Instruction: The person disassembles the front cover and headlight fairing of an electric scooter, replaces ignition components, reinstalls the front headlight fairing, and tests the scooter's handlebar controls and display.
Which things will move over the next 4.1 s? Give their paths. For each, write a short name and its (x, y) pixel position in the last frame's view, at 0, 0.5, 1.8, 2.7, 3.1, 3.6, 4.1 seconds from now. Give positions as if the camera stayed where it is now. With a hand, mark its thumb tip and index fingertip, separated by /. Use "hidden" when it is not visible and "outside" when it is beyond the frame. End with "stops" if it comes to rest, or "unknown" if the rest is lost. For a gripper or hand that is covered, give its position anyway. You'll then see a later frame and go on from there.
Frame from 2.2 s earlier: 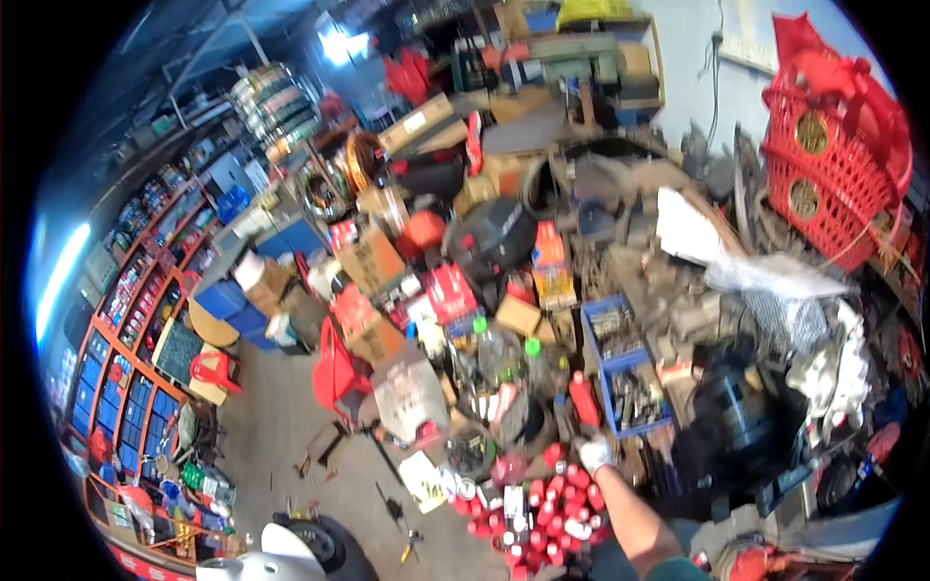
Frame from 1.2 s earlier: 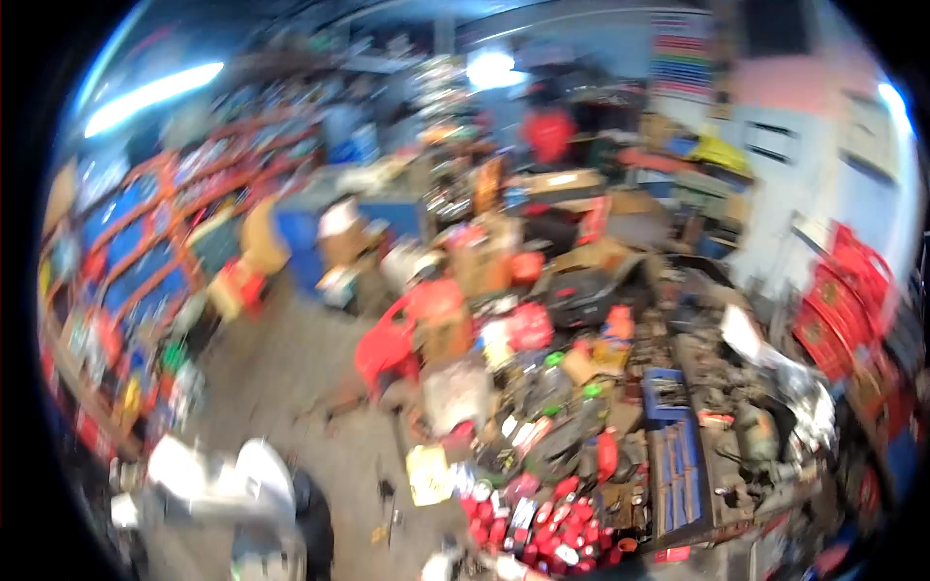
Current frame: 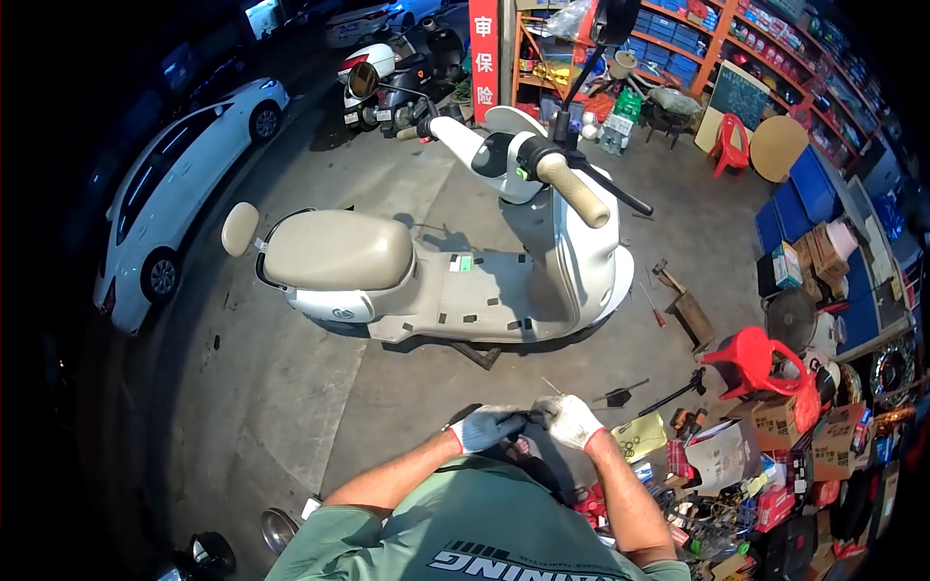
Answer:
bunch of scooter keys with black fob: (532, 417) (498, 331) hidden (538, 260) (524, 261) (526, 255) (533, 258)
left hand: (522, 421)/(523, 420) (491, 328)/(493, 331) (518, 251)/(515, 256) (530, 261)/(529, 270) (532, 248)/(533, 258) (531, 250)/(527, 262) (522, 251)/(524, 260)
right hand: (540, 423)/(537, 411) (629, 305)/(623, 304) (600, 193)/(609, 188) stops

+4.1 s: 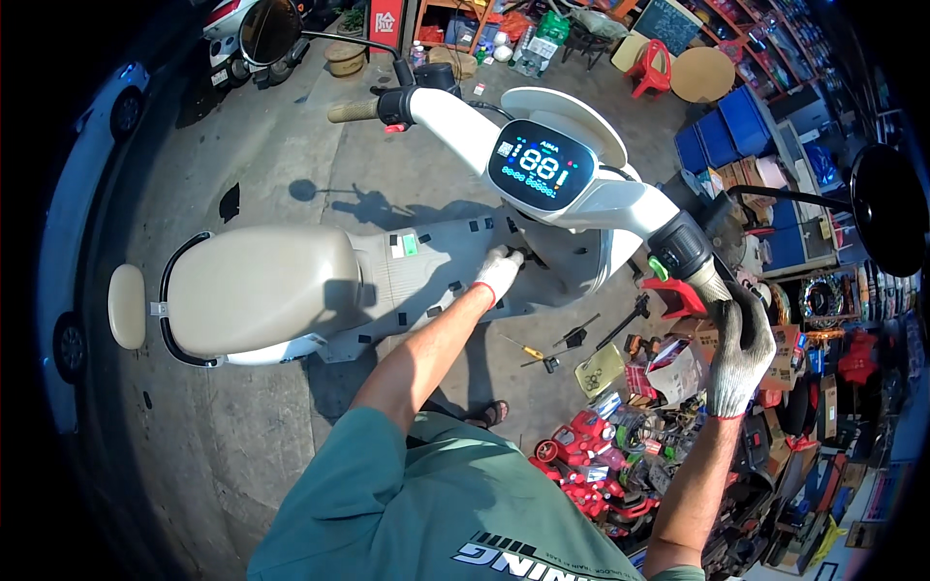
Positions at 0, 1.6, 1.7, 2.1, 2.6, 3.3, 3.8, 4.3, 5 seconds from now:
bunch of scooter keys with black fob: (529, 257) hidden hidden (510, 256) stops
left hand: (520, 253)/(517, 260) (563, 247)/(555, 222) (559, 247)/(550, 221) (553, 272)/(528, 245) (504, 369)/(487, 357) (510, 379)/(506, 371) (554, 327)/(545, 311) (595, 257)/(581, 239) (598, 239)/(577, 235)
right hand: (736, 303)/(735, 285) (632, 268)/(633, 254) (624, 262)/(627, 247) (613, 227)/(611, 210) (606, 213)/(585, 194) (611, 194)/(602, 178) (613, 192)/(602, 169) (638, 210)/(631, 202) (594, 172)/(587, 151)

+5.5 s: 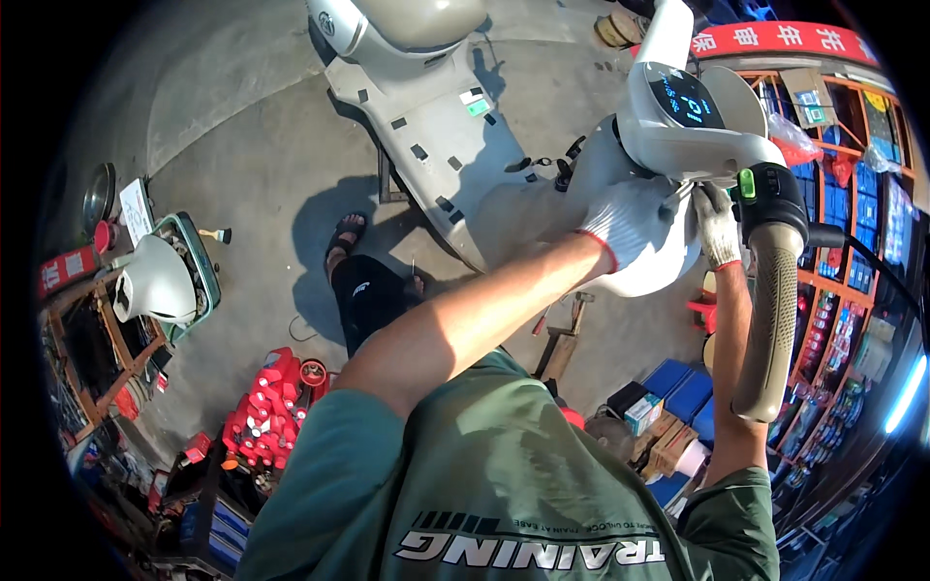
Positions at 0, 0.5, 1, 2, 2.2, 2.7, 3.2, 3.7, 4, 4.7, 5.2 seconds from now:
left hand: (667, 210)/(664, 201) (692, 203)/(688, 202) (695, 192)/(704, 192) (697, 237)/(710, 221) (648, 231)/(662, 228) (628, 223)/(617, 199) (624, 225)/(621, 201) (594, 163)/(579, 124) (605, 151)/(587, 125) (576, 140)/(554, 125) (563, 131)/(552, 136)
right hand: (704, 190)/(707, 168) (688, 179)/(689, 157) (691, 184)/(693, 164) (689, 183)/(692, 167) (683, 178)/(687, 161) (677, 181)/(679, 165) (676, 184)/(676, 169) (692, 231)/(687, 221) (697, 237)/(690, 227) (679, 223)/(681, 230) (681, 233)/(691, 234)

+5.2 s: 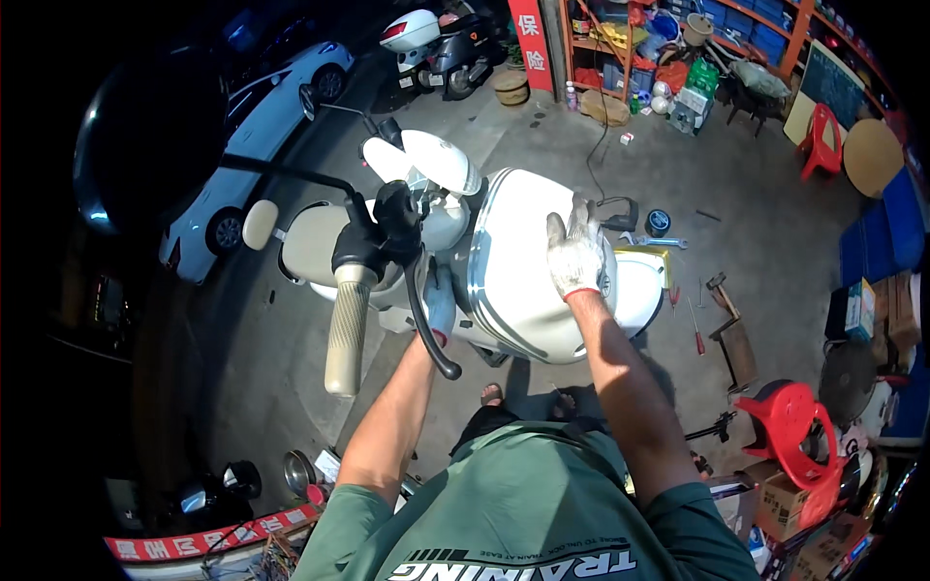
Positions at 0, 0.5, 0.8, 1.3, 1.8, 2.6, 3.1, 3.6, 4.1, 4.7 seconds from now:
left hand: (440, 264)/(451, 267) (446, 267)/(459, 273) (456, 270)/(456, 267) (523, 215)/(482, 184) (523, 216)/(495, 190) (494, 299)/(476, 259) (483, 357)/(467, 324) (460, 326)/(455, 311) (469, 289)/(474, 287) (492, 278)/(501, 290)
right hand: (554, 219)/(582, 198) (558, 223)/(585, 201) (551, 214)/(555, 188) (557, 202)/(560, 188) (558, 202)/(567, 189) (563, 224)/(584, 197) (557, 290)/(586, 253) (574, 323)/(604, 299) (591, 309)/(611, 290) (560, 358)/(588, 344)

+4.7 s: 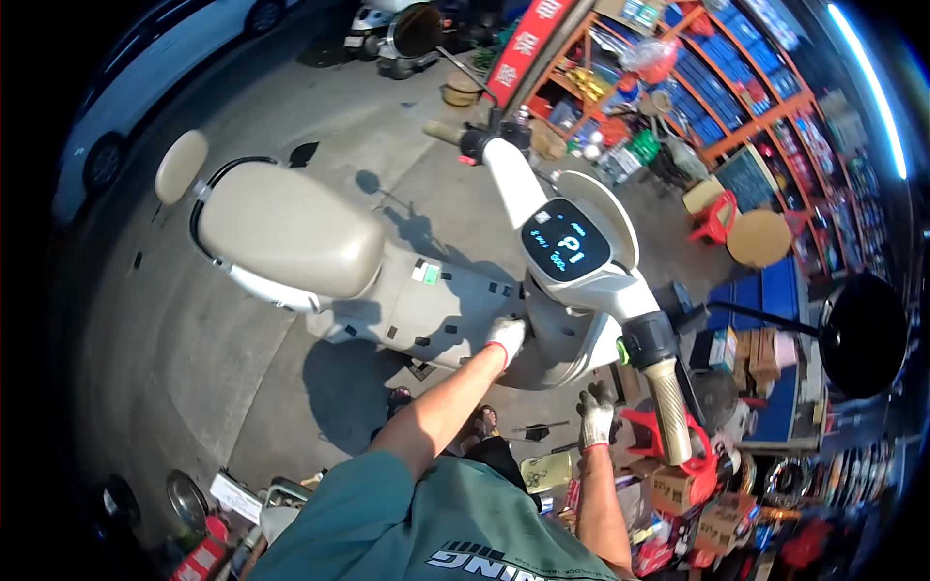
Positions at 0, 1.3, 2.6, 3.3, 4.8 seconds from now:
left hand: (527, 316)/(527, 327) (579, 310)/(600, 319) (622, 312)/(624, 305) (586, 314)/(595, 315) (684, 365)/(653, 339)
right hand: (585, 393)/(599, 380) (565, 375)/(564, 369) (578, 350)/(575, 342) (553, 364)/(554, 358) (564, 371)/(563, 367)

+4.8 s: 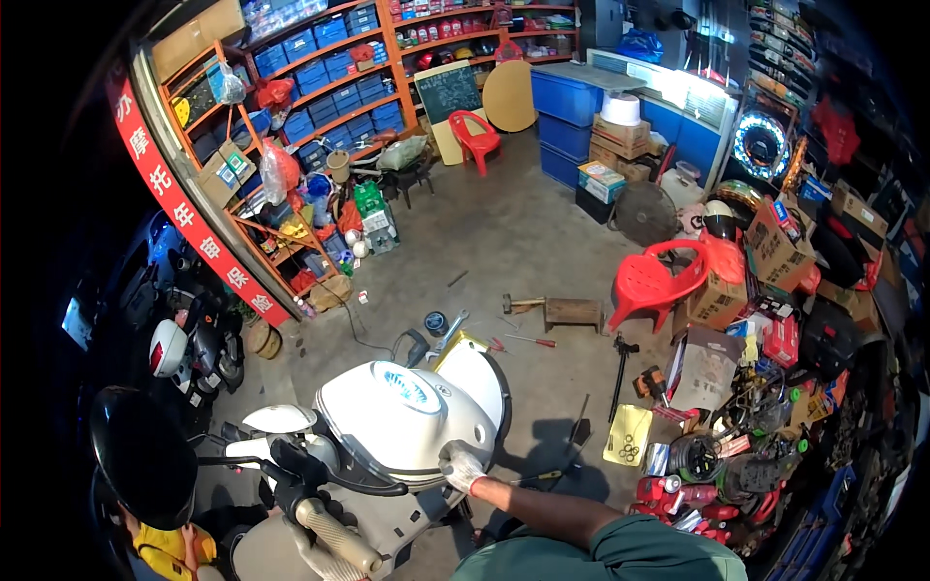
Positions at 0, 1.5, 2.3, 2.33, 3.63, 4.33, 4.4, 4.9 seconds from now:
left hand: (305, 502)/(309, 488) (291, 518)/(321, 491) (353, 524)/(361, 509) (357, 526)/(366, 512) (464, 565)/(457, 555) (544, 580)/(537, 576) (539, 574)/(532, 571) (605, 551)/(599, 551)
right hand: (443, 460)/(444, 455) (454, 458)/(455, 453) (479, 452)/(473, 456) (480, 450)/(474, 457) outside outside outside outside

